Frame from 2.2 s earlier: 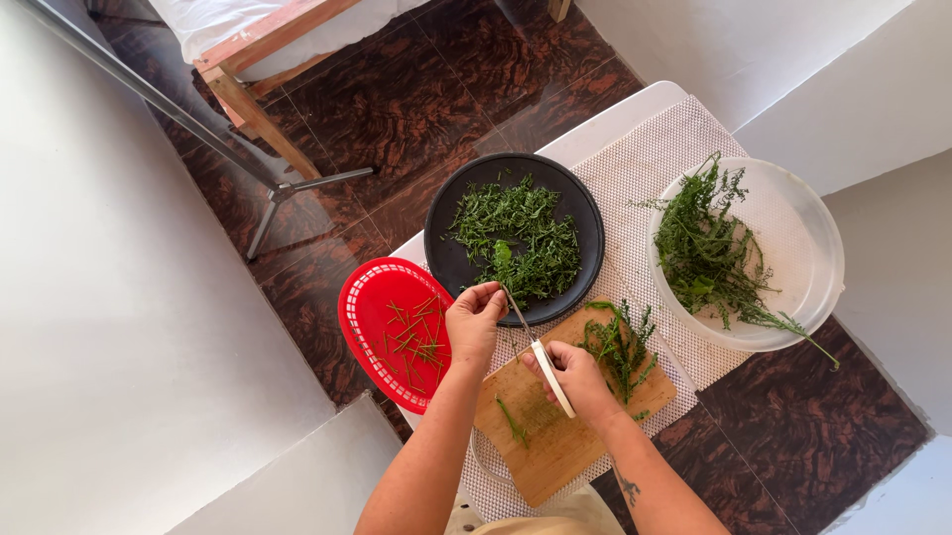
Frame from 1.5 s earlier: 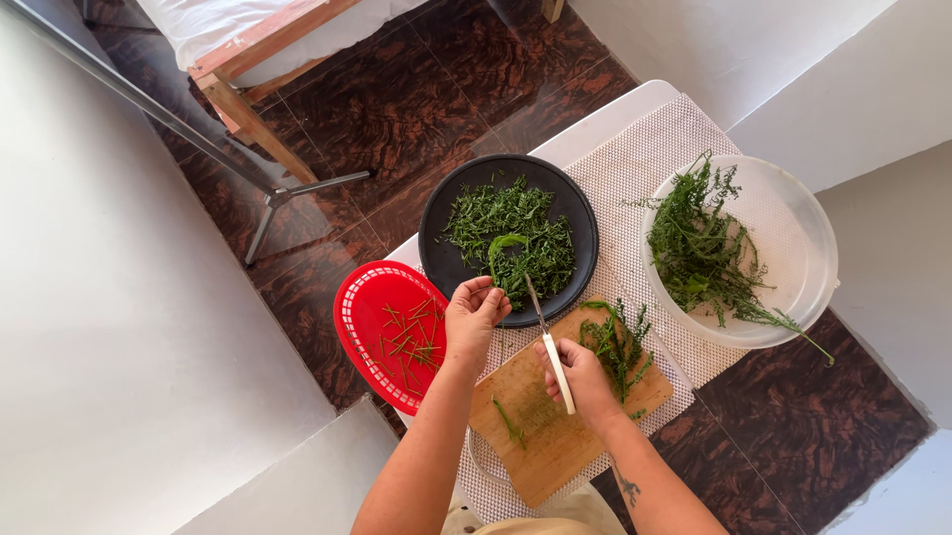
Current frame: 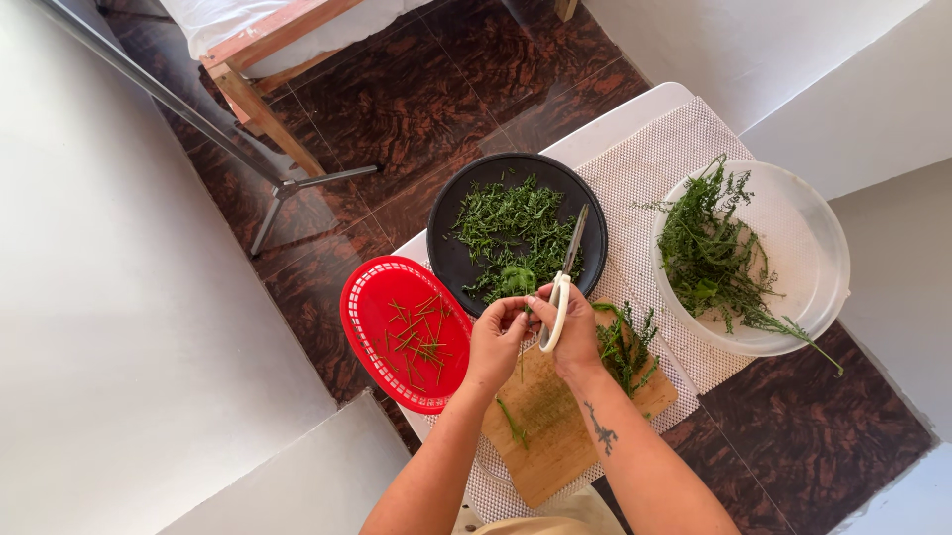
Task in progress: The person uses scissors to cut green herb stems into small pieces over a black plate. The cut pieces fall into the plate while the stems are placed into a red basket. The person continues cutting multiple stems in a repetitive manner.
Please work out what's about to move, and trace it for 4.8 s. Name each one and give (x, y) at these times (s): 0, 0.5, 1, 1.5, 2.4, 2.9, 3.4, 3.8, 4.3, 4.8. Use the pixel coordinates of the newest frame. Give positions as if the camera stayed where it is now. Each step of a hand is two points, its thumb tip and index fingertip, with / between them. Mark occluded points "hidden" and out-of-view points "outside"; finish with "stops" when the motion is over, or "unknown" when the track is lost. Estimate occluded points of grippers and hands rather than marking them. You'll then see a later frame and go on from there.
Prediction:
white-handled scissors: (564, 279) (580, 283) (577, 315) (548, 357) (553, 335) (542, 340) (546, 342) (536, 345) (539, 345) (543, 327)
feathery green herb sprig: (519, 291) (517, 292) (500, 275) (493, 263) (483, 267) (484, 267) (483, 268) (487, 269) (490, 263) (505, 275)
left hand: (526, 312)/(531, 301) (523, 303)/(525, 301) (509, 281)/(511, 281) (497, 270)/(498, 269) (490, 275)/(493, 273) (495, 277)/(497, 276) (495, 280)/(498, 277) (502, 285)/(505, 282) (505, 285)/(504, 282) (514, 295)/(516, 291)
right hand: (535, 299)/(540, 294) (549, 302)/(555, 294) (553, 330)/(553, 336) (548, 364)/(538, 389) (551, 334)/(541, 361) (536, 345)/(530, 364) (542, 346)/(537, 371) (528, 352)/(532, 368) (528, 356)/(537, 370) (525, 340)/(531, 347)

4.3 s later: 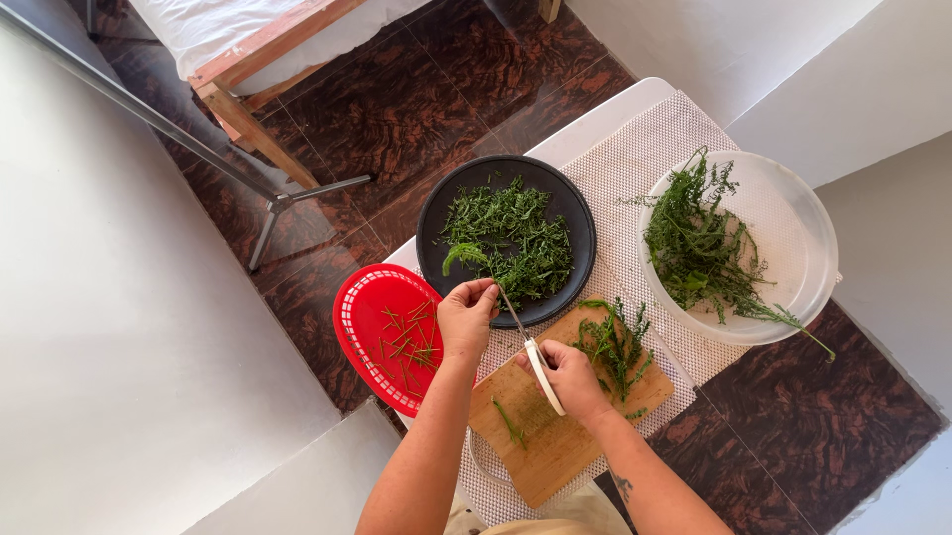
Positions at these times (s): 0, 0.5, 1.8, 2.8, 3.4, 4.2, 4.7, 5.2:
feathery green herb sprig: (479, 265) (494, 276) (503, 285) (489, 282) (491, 279) (492, 281) (493, 279) (498, 276)
left hand: (494, 286)/(493, 282) (504, 296)/(505, 291) (490, 287)/(494, 292) (464, 279)/(468, 289) (466, 278)/(470, 286) (471, 279)/(477, 283) (473, 279)/(476, 282) (482, 279)/(482, 278)
right hand: (518, 356)/(528, 369) (515, 340)/(522, 347) (521, 343)/(530, 350) (536, 354)/(528, 381) (536, 344)/(532, 374) (525, 348)/(524, 375) (526, 353)/(526, 378) (515, 351)/(519, 376)

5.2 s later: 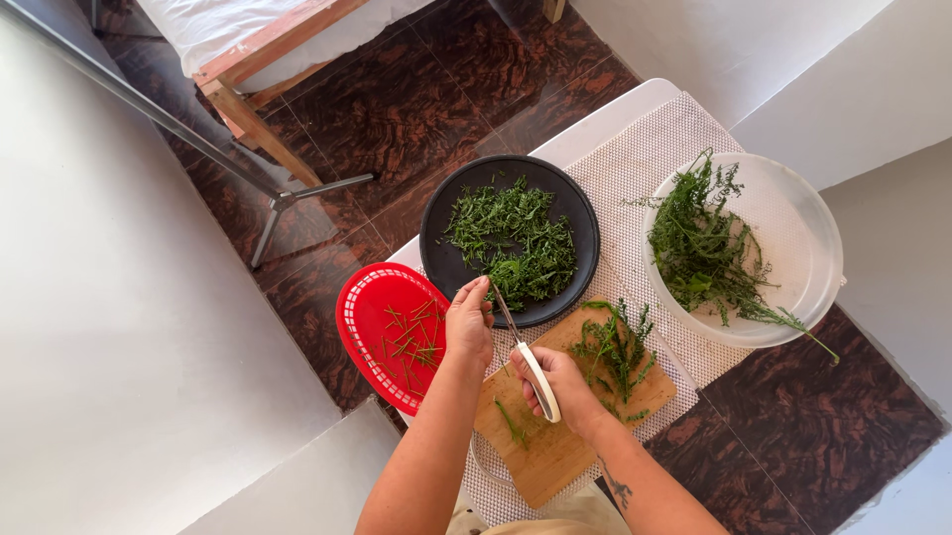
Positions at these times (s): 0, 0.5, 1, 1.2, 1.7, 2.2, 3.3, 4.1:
white-handled scissors: (522, 348) (520, 345) (521, 345) (521, 345) (532, 344) (546, 336) (539, 347) (535, 348)
right hand: (517, 352)/(520, 377) (511, 351)/(518, 373) (511, 354)/(513, 371) (511, 354)/(514, 372) (527, 351)/(530, 373) (545, 334)/(542, 367) (536, 347)/(537, 376) (530, 353)/(535, 379)

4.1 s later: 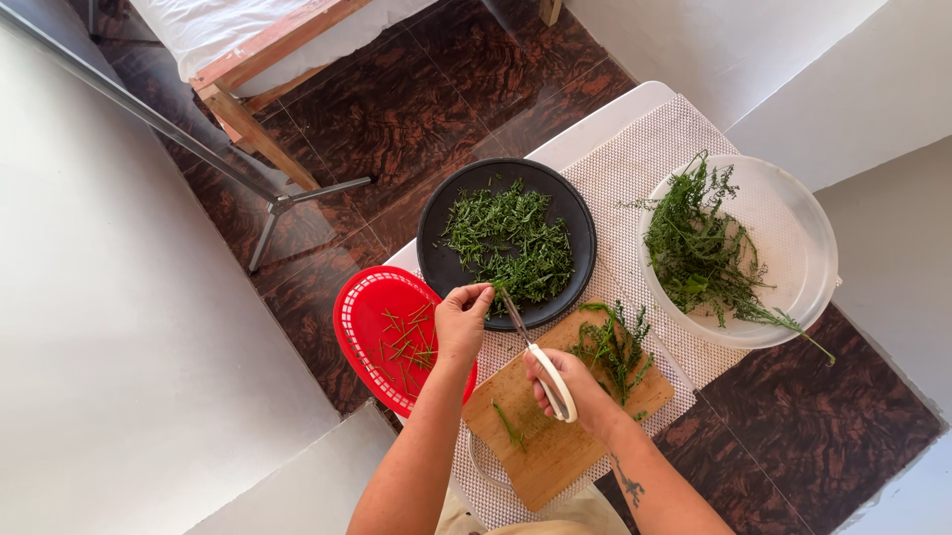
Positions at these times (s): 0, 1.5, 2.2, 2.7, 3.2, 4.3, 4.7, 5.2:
white-handled scissors: (533, 348) (542, 334) (506, 366) (467, 383) (455, 371) (459, 379) (448, 384) (463, 384)
feathery green herb sprig: (497, 290) (496, 305) (449, 312) (419, 349) (403, 360) (408, 357) (410, 353) (411, 347)
left hand: (490, 289)/(490, 287) (490, 302)/(495, 300) (436, 337)/(446, 327) (410, 366)/(422, 355) (388, 384)/(392, 378) (394, 375)/(401, 376) (401, 365)/(409, 367) (402, 349)/(399, 352)
right hand: (528, 352)/(533, 378) (531, 341)/(538, 360) (505, 378)/(514, 390) (463, 391)/(480, 407) (446, 379)/(469, 395) (453, 381)/(474, 406) (438, 391)/(461, 410) (456, 392)/(472, 409)

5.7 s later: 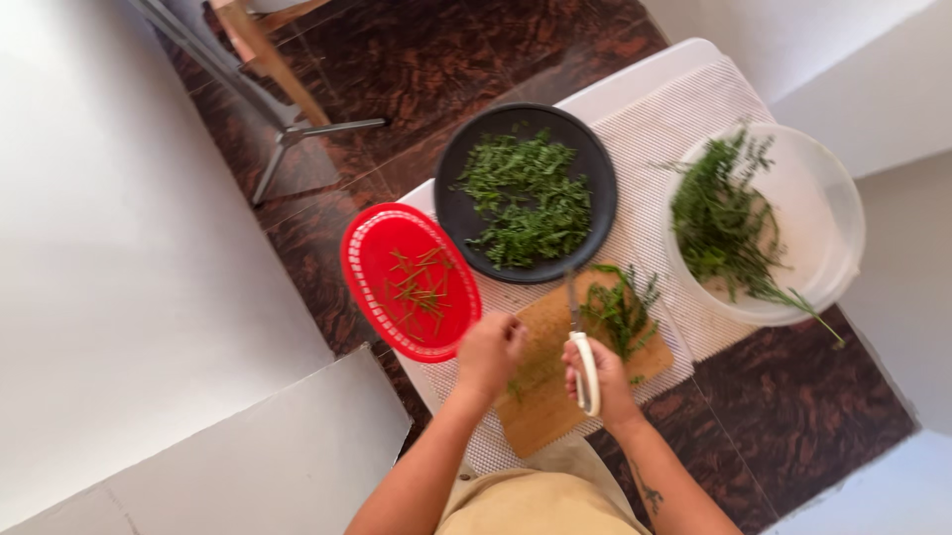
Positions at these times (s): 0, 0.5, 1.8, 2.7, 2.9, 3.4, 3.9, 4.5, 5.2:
white-handled scissors: (577, 336) (629, 360) (571, 319) (561, 281) (564, 283) (556, 282) (546, 291) (486, 314) (470, 328)
leafy green herb sprig: (607, 294) (598, 300) (528, 234) (519, 214) (517, 212) (509, 212) (499, 212) (432, 243) (397, 263)
left hand: (523, 329)/(515, 327) (583, 341)/(571, 337) (505, 266)/(507, 265) (502, 242)/(502, 242) (500, 240)/(501, 240) unknown
right hand: (571, 347)/(565, 357) (619, 370)/(612, 378) (575, 324)/(559, 347) (555, 286)/(552, 309) (558, 286)/(554, 312) (552, 289)/(549, 312) (542, 299)/(540, 314) (480, 325)/(488, 337) (464, 338)/(474, 351)

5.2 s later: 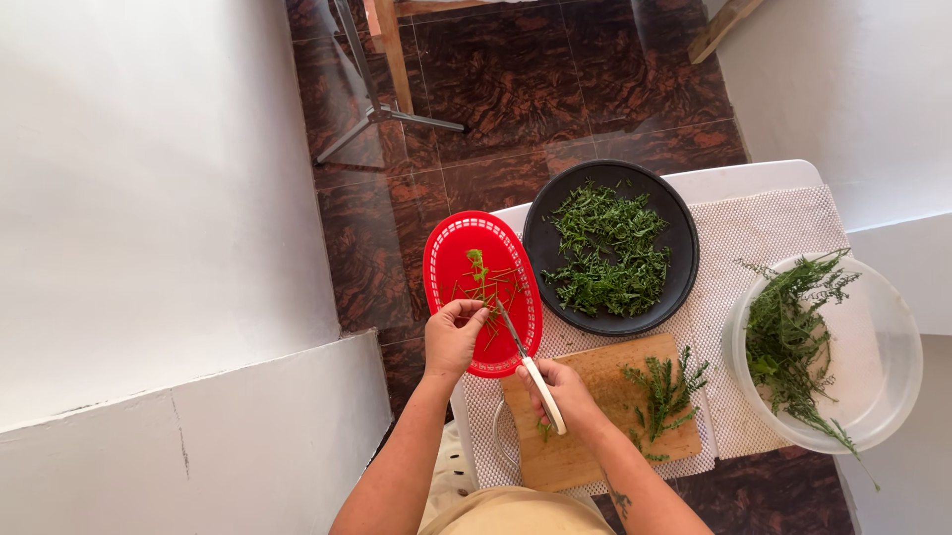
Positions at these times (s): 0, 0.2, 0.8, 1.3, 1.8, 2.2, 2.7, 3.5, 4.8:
white-handled scissors: (527, 360) (523, 362) (526, 361) (556, 307) (570, 317) (576, 328) (584, 336) (610, 352) (614, 329)
leafy green herb sprig: (480, 276) (483, 276) (491, 277) (527, 295) (549, 302) (559, 314) (574, 315) (575, 264) (581, 274)
left hand: (485, 310)/(484, 307) (487, 312)/(485, 308) (483, 310)/(483, 307) (516, 334)/(516, 331) (532, 342)/(534, 336) (553, 295)/(541, 301) (568, 308)/(563, 312) (571, 254)/(570, 263) (563, 271)/(556, 276)
right hand: (520, 368)/(523, 382) (516, 371)/(517, 384) (515, 368)/(519, 383) (530, 324)/(541, 320) (546, 333)/(560, 329) (554, 343)/(566, 339) (563, 348)/(575, 345) (610, 354)/(588, 378) (617, 326)/(592, 353)

